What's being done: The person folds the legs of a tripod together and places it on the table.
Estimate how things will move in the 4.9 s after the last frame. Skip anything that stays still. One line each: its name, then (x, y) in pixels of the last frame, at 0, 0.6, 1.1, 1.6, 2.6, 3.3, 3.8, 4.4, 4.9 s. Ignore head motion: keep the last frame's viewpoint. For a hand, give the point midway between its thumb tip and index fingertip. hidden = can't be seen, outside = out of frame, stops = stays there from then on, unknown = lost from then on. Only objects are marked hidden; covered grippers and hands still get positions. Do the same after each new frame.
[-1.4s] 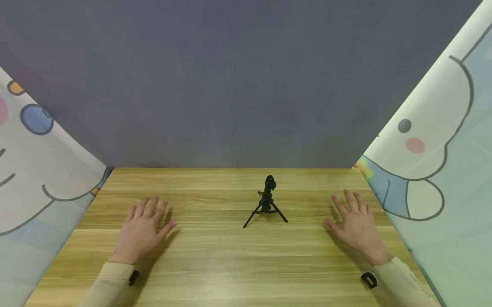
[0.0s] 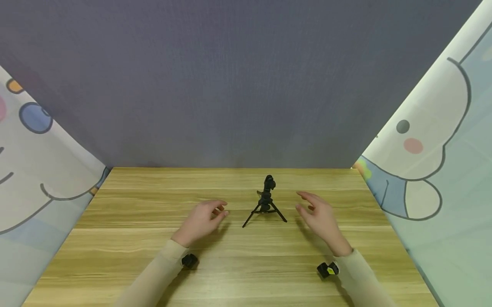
left hand: (226, 213) (250, 212) (259, 213) (260, 212) stops
right hand: (299, 201) (283, 193) (272, 183) (268, 182) (268, 181) (270, 182) (271, 183) (273, 183) (280, 190)

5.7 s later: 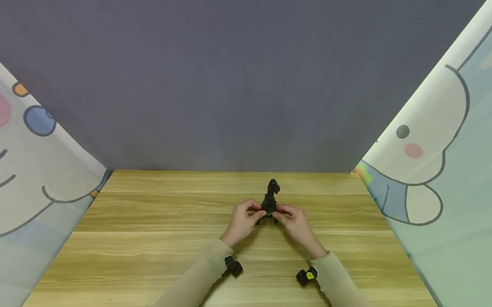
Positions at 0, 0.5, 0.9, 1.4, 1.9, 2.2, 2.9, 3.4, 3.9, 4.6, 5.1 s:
left hand: (265, 215) (264, 215) (265, 214) (263, 212) (261, 209) (263, 213) (263, 214) (262, 213) (262, 213) (266, 202) (272, 193)
right hand: (273, 215) (273, 216) (273, 215) (272, 217) (270, 225) (278, 218) (280, 214) (272, 219) (269, 221) (269, 223) (267, 225)

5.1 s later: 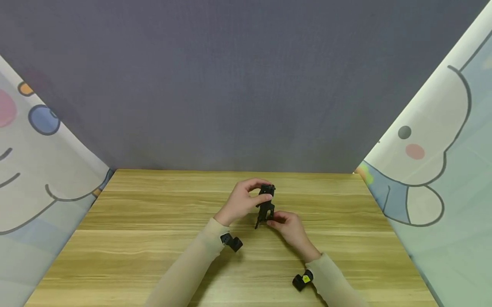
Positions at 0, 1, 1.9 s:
left hand: (272, 192) (265, 187) (240, 199)
right hand: (267, 225) (270, 221) (285, 212)

